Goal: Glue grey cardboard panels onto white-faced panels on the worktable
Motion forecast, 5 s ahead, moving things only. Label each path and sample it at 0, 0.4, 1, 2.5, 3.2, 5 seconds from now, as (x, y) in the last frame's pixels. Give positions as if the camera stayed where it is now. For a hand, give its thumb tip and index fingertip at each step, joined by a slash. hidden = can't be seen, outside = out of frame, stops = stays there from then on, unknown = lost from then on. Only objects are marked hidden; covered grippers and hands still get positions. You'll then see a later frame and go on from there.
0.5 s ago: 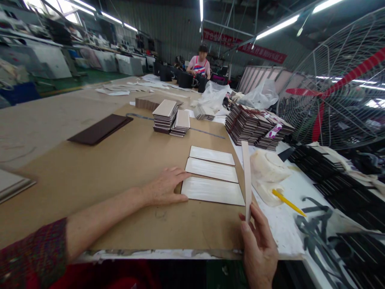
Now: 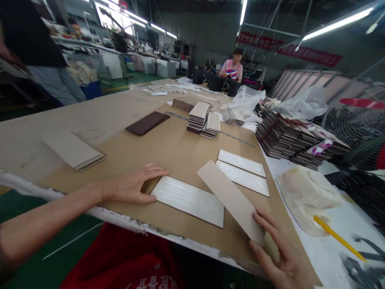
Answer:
grey cardboard panel: (232, 201) (189, 197) (180, 195) (175, 194) (179, 196) (216, 114)
glued white-faced panel: (188, 200) (188, 208) (186, 208) (175, 202) (180, 202) (218, 118)
left hand: (155, 198)/(170, 174) (145, 199)/(157, 171) (145, 195)/(156, 172) (148, 191)/(157, 180) (153, 214)/(164, 189) unknown
right hand: (253, 239)/(253, 216) (214, 215)/(208, 195) (206, 211)/(200, 193) (206, 218)/(200, 198) (186, 232)/(191, 201) (216, 120)/(218, 119)

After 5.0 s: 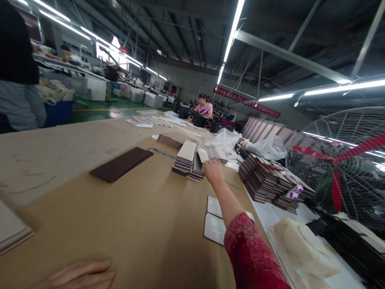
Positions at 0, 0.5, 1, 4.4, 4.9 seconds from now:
glued white-faced panel: (216, 230) (216, 230) (231, 237) hidden hidden
right hand: (204, 164)/(205, 164) (207, 177)/(207, 169) (271, 268)/(267, 252) unknown

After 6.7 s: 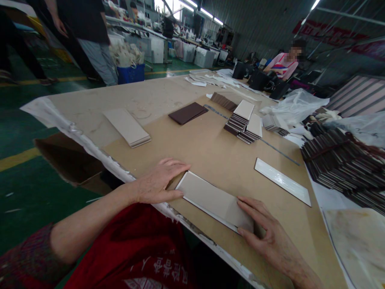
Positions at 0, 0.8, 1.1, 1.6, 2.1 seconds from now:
left hand: (184, 195)/(194, 167) (184, 193)/(193, 178) (184, 194)/(193, 178) (183, 193)/(193, 178) (188, 197)/(201, 189)
right hand: (241, 225)/(235, 202) (238, 227)/(233, 202) (237, 232)/(234, 204) (239, 232)/(234, 206) (224, 235)/(227, 205)

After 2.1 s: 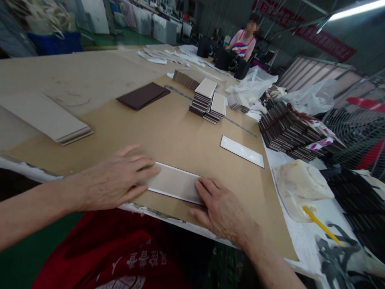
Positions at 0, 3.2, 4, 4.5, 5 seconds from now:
grey cardboard panel: (173, 182) (220, 101) stops
grey cardboard panel: (45, 115) (45, 115) (55, 122) (49, 117) (80, 119)
glued white-faced panel: (242, 151) (213, 160) hidden hidden (181, 180)
left hand: (148, 186)/(163, 174) (132, 192)/(148, 168) (34, 129)/(73, 115) (26, 129)/(64, 112) (79, 133)/(96, 108)
right hand: (189, 210)/(192, 183) (215, 170)/(214, 156) unknown

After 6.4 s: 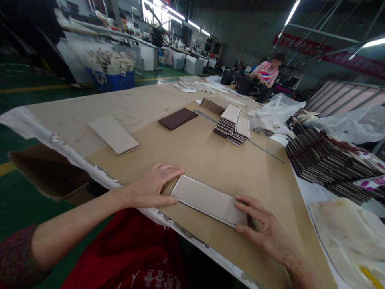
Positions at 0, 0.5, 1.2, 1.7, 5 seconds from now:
grey cardboard panel: (209, 200) (209, 199) (207, 199) (208, 199) (246, 127)
left hand: (176, 201)/(186, 172) (177, 195)/(187, 174) (176, 195)/(184, 182) (175, 193)/(184, 182) (157, 168)/(169, 156)
right hand: (237, 224)/(233, 205) (236, 222)/(231, 204) (236, 228)/(232, 205) (238, 227)/(231, 207) (243, 152)/(241, 138)

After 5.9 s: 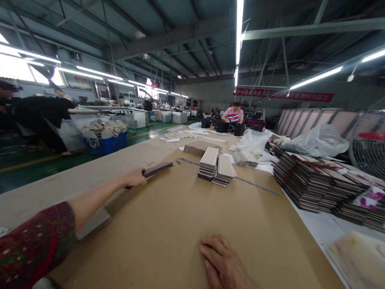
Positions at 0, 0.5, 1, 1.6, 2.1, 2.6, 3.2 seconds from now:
stack of brown-backed white panels: (155, 170) (197, 237) (191, 237) (182, 222) (193, 234) (187, 218) (181, 236)
white-faced panel: hidden hidden (229, 236) (266, 225) (269, 229) stops
white-faced panel: hidden hidden hidden hidden (200, 231) (207, 230) (208, 240)
left hand: (151, 177)/(149, 174) (193, 280)/(207, 257) (195, 257)/(205, 242) (189, 248)/(197, 234) (200, 275)/(210, 252) (197, 266)/(207, 244) (195, 264)/(204, 237)
right hand: (210, 262)/(198, 254) (219, 248)/(217, 238) (243, 228)/(239, 225) (250, 230)/(250, 218) (202, 228)/(204, 220) (215, 225)/(221, 224) (216, 224)/(213, 220)

